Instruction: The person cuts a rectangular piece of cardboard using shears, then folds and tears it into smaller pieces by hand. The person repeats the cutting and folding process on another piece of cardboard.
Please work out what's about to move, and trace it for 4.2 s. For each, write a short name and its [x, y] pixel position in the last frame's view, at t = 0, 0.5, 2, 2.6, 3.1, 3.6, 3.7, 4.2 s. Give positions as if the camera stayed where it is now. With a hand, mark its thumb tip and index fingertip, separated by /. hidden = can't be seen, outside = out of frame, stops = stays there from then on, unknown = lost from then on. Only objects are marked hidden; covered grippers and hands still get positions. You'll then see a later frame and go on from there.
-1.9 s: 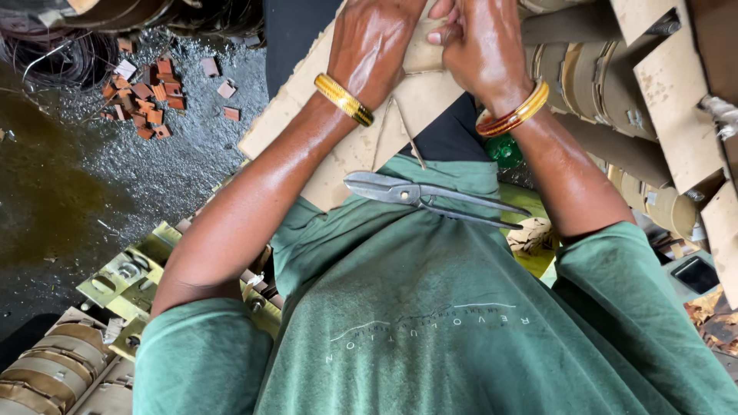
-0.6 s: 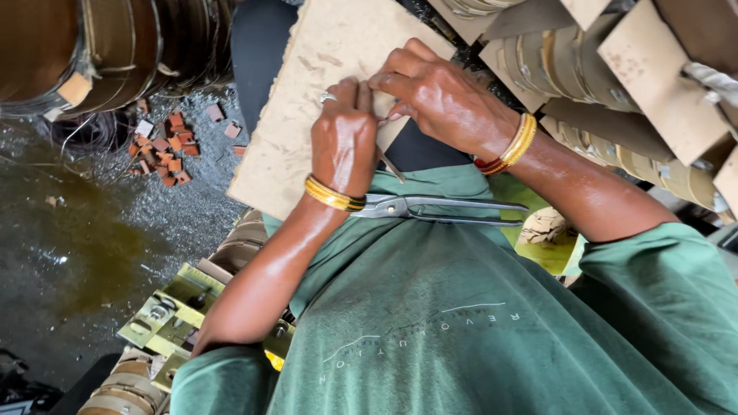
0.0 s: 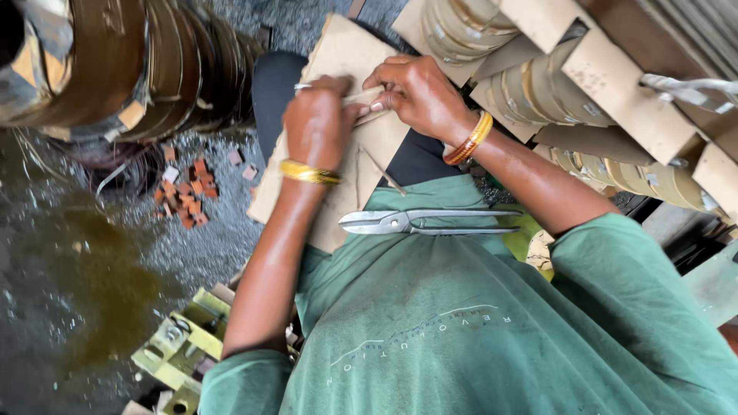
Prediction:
small folded cardboard strip: [362, 101] [360, 68] [428, 111] [465, 105] [480, 106] [469, 97] [461, 98] [473, 139]
left hand: [357, 104]/[342, 75] [360, 98]/[379, 79] [425, 136]/[419, 86] [440, 136]/[459, 95] [454, 142]/[479, 98] [457, 142]/[455, 100] [457, 136]/[448, 101] [471, 156]/[467, 125]
right hand: [376, 102]/[375, 86] [404, 92]/[416, 85] [444, 114]/[458, 93] [480, 151]/[473, 144] [482, 138]/[485, 131] [480, 113]/[488, 98] [484, 107]/[503, 77] [482, 143]/[476, 111]

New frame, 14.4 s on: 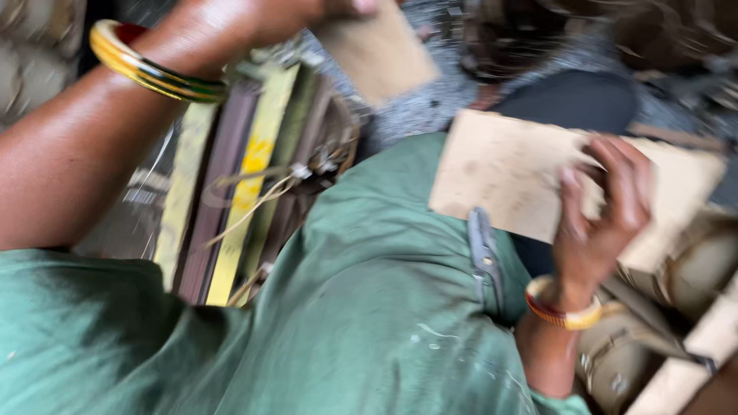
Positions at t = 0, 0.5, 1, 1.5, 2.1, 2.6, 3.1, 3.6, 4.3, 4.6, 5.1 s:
small rectangular cardboard piece: [375, 48] [567, 186] [555, 177] [572, 167] [561, 181] [564, 192] [585, 177] [554, 170] [555, 176] [561, 175] [538, 195]
large stained cardboard sheet: [565, 187] [576, 198] stops
left hand: [355, 8]/[330, 4] [559, 159]/[565, 147] [553, 161]/[561, 142] [562, 156]/[580, 144] [567, 190]/[568, 179] [553, 191]/[573, 179] [585, 173]/[591, 144] [550, 152]/[572, 150] [557, 162]/[568, 157] [556, 160]/[568, 160] [520, 188]/[533, 179]
right hand: [570, 164]/[587, 145] [574, 180]/[601, 163] [577, 173]/[594, 171] [585, 176]/[593, 180] [558, 202]/[569, 205] [548, 196]/[576, 188] [588, 179]/[613, 170] [579, 178]/[598, 163] [574, 182]/[587, 179] [580, 185]/[588, 181] [528, 211]/[547, 204]

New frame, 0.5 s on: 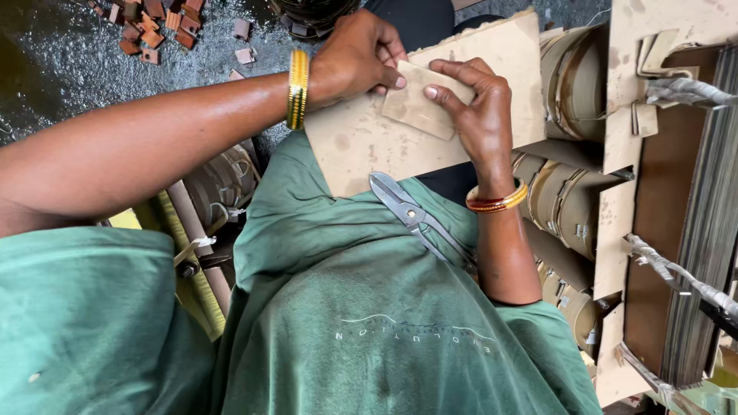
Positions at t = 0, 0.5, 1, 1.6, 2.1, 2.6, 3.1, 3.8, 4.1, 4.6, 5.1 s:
small rectangular cardboard piece: [424, 100] [411, 99] [415, 84] [413, 102] [424, 109] [430, 85] [403, 95] [411, 98] [411, 96] [403, 127] [406, 126]
left hand: [404, 81]/[402, 67] [403, 84]/[396, 64] [401, 78]/[404, 59] [422, 106]/[419, 95] [414, 114]/[421, 93] [427, 82]/[418, 51] [390, 81]/[405, 68] [404, 85]/[408, 75] [398, 86]/[406, 79] [386, 131]/[391, 115] [385, 134]/[391, 108]
right hand: [425, 93]/[434, 64] [425, 84]/[434, 74] [432, 83]/[437, 83] [423, 122]/[433, 119] [413, 121]/[431, 99] [432, 86]/[446, 64] [427, 89]/[431, 65] [431, 92]/[436, 84] [434, 93]/[434, 87] [404, 147]/[414, 131] [406, 141]/[410, 114]

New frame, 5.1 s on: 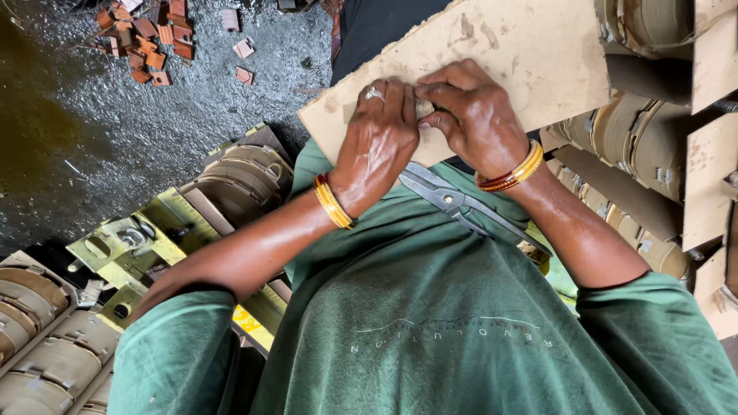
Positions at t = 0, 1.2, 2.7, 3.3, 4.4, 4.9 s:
small rectangular cardboard piece: [422, 106] [454, 45] [610, 161] [603, 183] [564, 199] [561, 192]
left hand: [400, 120]/[400, 89] [432, 75]/[459, 74] [565, 155]/[627, 141] [580, 196]/[643, 180] [570, 206]/[592, 188] [555, 171]/[559, 161]
right hand: [426, 124]/[422, 93] [502, 87]/[494, 64] [575, 196]/[587, 188] [557, 207]/[572, 173] [560, 197]/[590, 179] [547, 222]/[601, 203]

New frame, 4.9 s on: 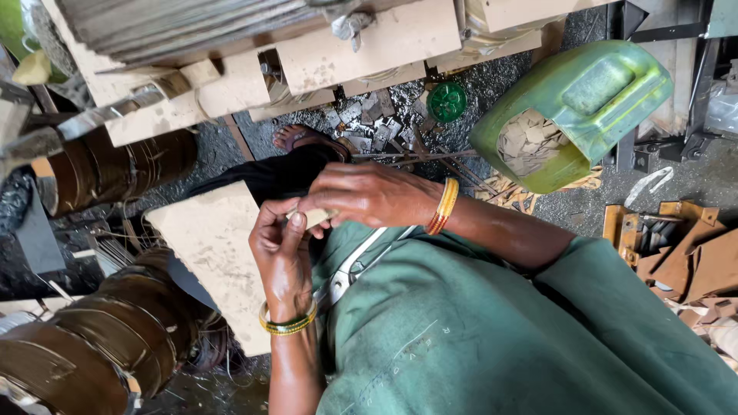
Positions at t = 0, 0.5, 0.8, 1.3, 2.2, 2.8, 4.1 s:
small rectangular cardboard piece: [311, 216] [354, 173] [384, 118] [411, 83] [385, 114] [391, 120] hidden
tape-wrapped wire lead with metal lug: [346, 17] [346, 17] outside [275, 0] outside hidden hidden
left hand: [299, 211]/[296, 202] [352, 164]/[343, 156] [378, 103]/[327, 44] [423, 78]/[365, 8] [376, 100]/[380, 86] [431, 122]/[365, 88] unknown
right hand: [338, 230]/[300, 209] [366, 193]/[346, 158] [424, 3]/outside outside/[305, 21] [398, 48]/outside [417, 128]/[400, 104] [392, 38]/[407, 15]

